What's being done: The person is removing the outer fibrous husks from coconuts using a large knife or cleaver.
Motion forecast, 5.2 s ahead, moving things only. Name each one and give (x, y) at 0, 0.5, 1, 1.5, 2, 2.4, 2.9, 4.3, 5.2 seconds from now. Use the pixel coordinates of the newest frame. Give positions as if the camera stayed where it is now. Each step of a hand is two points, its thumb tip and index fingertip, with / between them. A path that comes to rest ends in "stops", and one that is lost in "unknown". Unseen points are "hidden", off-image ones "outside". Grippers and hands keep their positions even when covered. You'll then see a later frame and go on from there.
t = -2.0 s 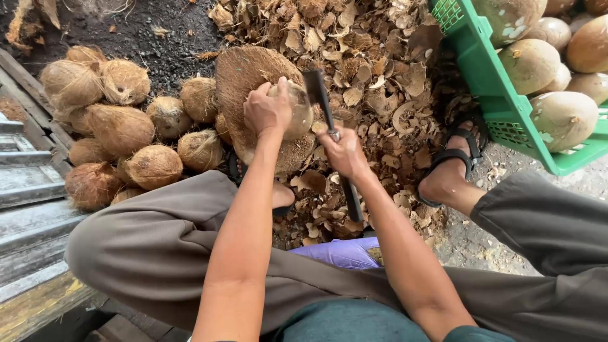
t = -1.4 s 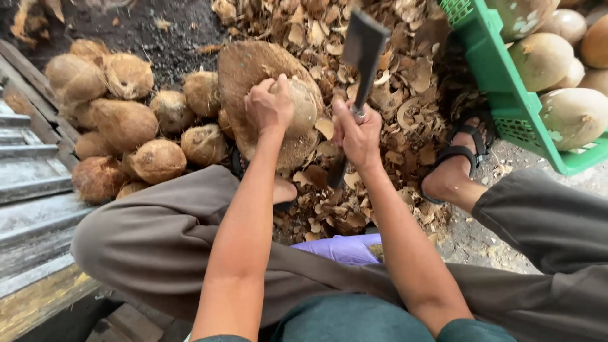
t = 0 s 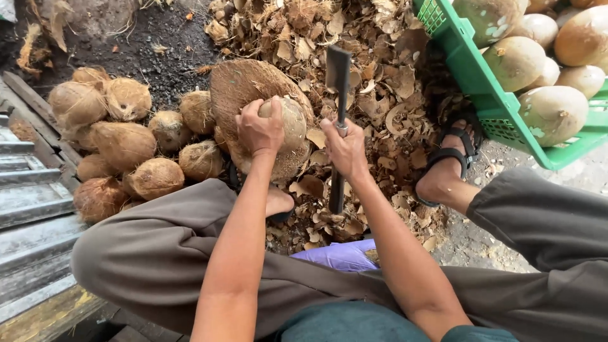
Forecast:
dark long-handled cleaver: (341, 125) (334, 159) (329, 151) (335, 138) (339, 130) (342, 153) (336, 150) (326, 151) (329, 139)
smooth pale brown coconut: (282, 123) (282, 133) (281, 125) (282, 125) (282, 128) (281, 140) (282, 143) (280, 138) (286, 133)
left hand: (277, 101)/(266, 103) (307, 140)/(269, 109) (284, 108)/(259, 103) (284, 108)/(261, 104) (286, 116)/(260, 107) (278, 125)/(262, 113) (292, 128)/(256, 122) (277, 126)/(262, 114) (277, 122)/(266, 110)
right hand: (323, 122)/(327, 137) (316, 151)/(324, 165) (315, 147)/(320, 161) (318, 134)/(326, 150) (322, 126)/(330, 140) (328, 156)/(338, 166) (318, 149)/(329, 162) (309, 151)/(317, 169) (303, 140)/(314, 157)

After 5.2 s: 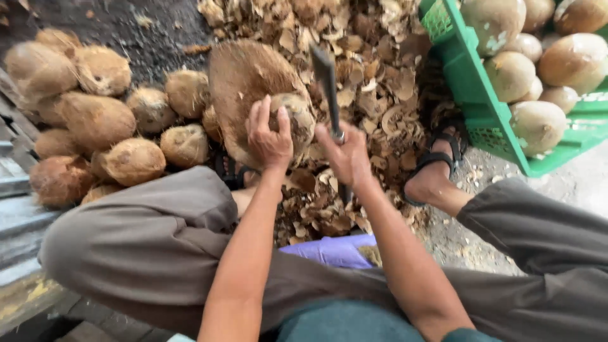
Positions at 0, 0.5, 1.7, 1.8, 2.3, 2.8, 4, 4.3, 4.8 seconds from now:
dark long-handled cleaver: (337, 131) (334, 139) (334, 152) (341, 155) (331, 147) (331, 147) (324, 157) (343, 126) (328, 150)
left hand: (281, 109)/(269, 95) (284, 93)/(274, 86) (287, 97)/(275, 90) (280, 93)/(271, 85) (290, 106)/(258, 92) (282, 96)/(260, 90) (281, 103)/(260, 93) (280, 103)/(260, 92) (310, 131)/(262, 106)
right hand: (310, 130)/(320, 148) (316, 137)/(323, 154) (315, 147)/(325, 160) (320, 149)/(330, 163) (311, 141)/(322, 157) (312, 145)/(317, 158) (306, 154)/(313, 164) (325, 121)/(327, 140) (310, 144)/(317, 153)

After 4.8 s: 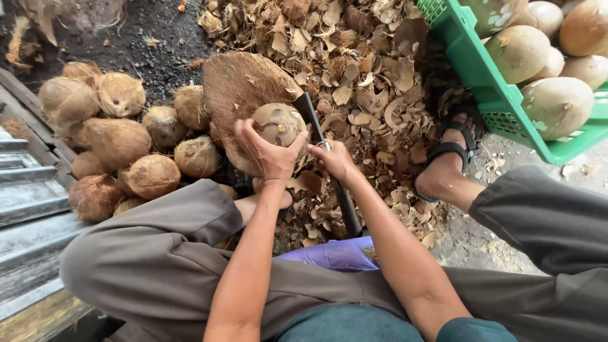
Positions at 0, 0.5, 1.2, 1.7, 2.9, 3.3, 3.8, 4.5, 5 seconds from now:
dark long-handled cleaver: (327, 152) (335, 135) (332, 128) (333, 131) (345, 133) (329, 144) (336, 155) (329, 149) (329, 148)
left hand: (303, 135)/(253, 117) (281, 102)/(266, 98) (277, 99)/(265, 95) (268, 100)/(261, 93) (277, 107)/(253, 103) (279, 105)/(255, 107) (281, 111)/(258, 105) (260, 96)/(262, 105) (257, 92)/(259, 101)
right hand: (308, 147)/(316, 156) (315, 130)/(321, 145) (312, 128)/(317, 147) (312, 129)/(317, 149) (328, 129)/(333, 143) (309, 142)/(318, 158) (319, 156)/(325, 165) (311, 147)/(321, 162) (314, 146)/(325, 160)

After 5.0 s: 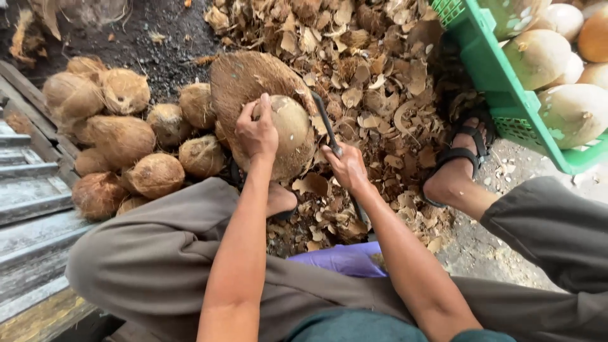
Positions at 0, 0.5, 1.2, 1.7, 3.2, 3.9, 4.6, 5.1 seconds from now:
dark long-handled cleaver: (337, 152) (323, 154) (328, 132) (313, 149) (316, 155) (333, 135) (321, 152) (323, 148)
smooth pale brown coconut: (281, 123) (280, 124) (271, 113) (275, 114) (273, 121) stops
left hand: (264, 94)/(267, 102) (253, 92)/(244, 98) (261, 91)/(252, 90) (262, 95)/(254, 94) (264, 103)/(253, 98) (267, 103)/(255, 97) (267, 108)/(256, 99) (266, 108)/(256, 97)
right hand: (322, 150)/(332, 165) (308, 150)/(314, 165) (311, 133)/(318, 147) (298, 150)/(311, 163) (306, 152)/(313, 168) (315, 134)/(315, 157) (306, 150)/(313, 165) (302, 142)/(311, 160)

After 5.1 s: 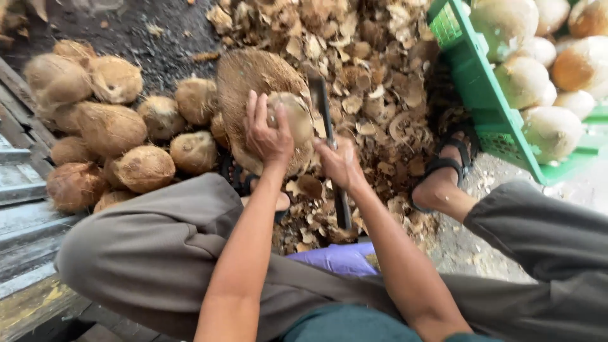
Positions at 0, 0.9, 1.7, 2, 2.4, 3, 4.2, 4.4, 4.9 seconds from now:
dark long-handled cleaver: (332, 147) (333, 167) (333, 154) (346, 151) (360, 153) (348, 171) stops
smooth pale brown coconut: (286, 119) (289, 123) (291, 123) (290, 137) (283, 150) (296, 144) outside outside hidden
left hand: (278, 104)/(267, 93) (283, 108)/(269, 97) (306, 120)/(268, 86) (305, 144)/(280, 107) (296, 168)/(267, 119) (309, 165)/(281, 123) (253, 106)/(244, 69) (246, 91)/(235, 57) (58, 116)/(50, 111)
right hand: (311, 140)/(318, 158) (314, 167)/(320, 178) (318, 154)/(324, 152) (331, 149)/(336, 142) (342, 149)/(359, 125) (290, 154)/(308, 124) outside outside (331, 164)/(339, 152)

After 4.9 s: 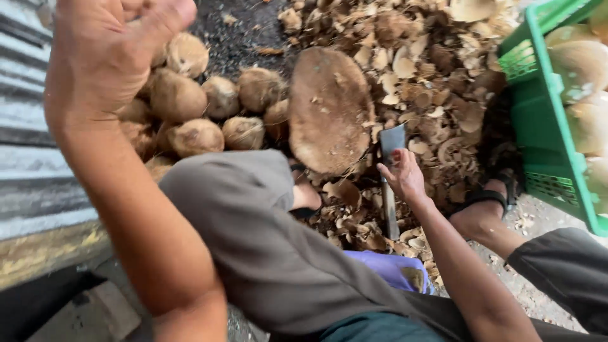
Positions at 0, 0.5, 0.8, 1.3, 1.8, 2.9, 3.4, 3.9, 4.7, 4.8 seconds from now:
dark long-handled cleaver: (390, 179) hidden hidden hidden hidden (393, 152) (449, 147) (505, 121) (422, 136) (399, 149)
hairy tufted brown coconut: hidden (169, 209) (169, 209) (201, 209) (203, 208) (196, 221) (237, 49) (372, 104) (369, 97) (375, 94)
left hand: (199, 13)/(188, 6) (286, 187)/(288, 177) (252, 202)/(223, 204) (243, 197)/(213, 200) (245, 196)/(225, 194) (208, 197)/(168, 188) (261, 46)/outside (379, 90)/(347, 59) (359, 61)/(341, 66) (359, 64)/(341, 66)
right hand: (380, 166)/(392, 156) (381, 174)/(385, 156) (388, 177)/(393, 159) (401, 198)/(406, 179) (386, 172)/(390, 155) (382, 154)/(383, 138) (432, 139)/(445, 123) (483, 118)/(483, 108) (402, 132)/(399, 148) (383, 139)/(385, 158)

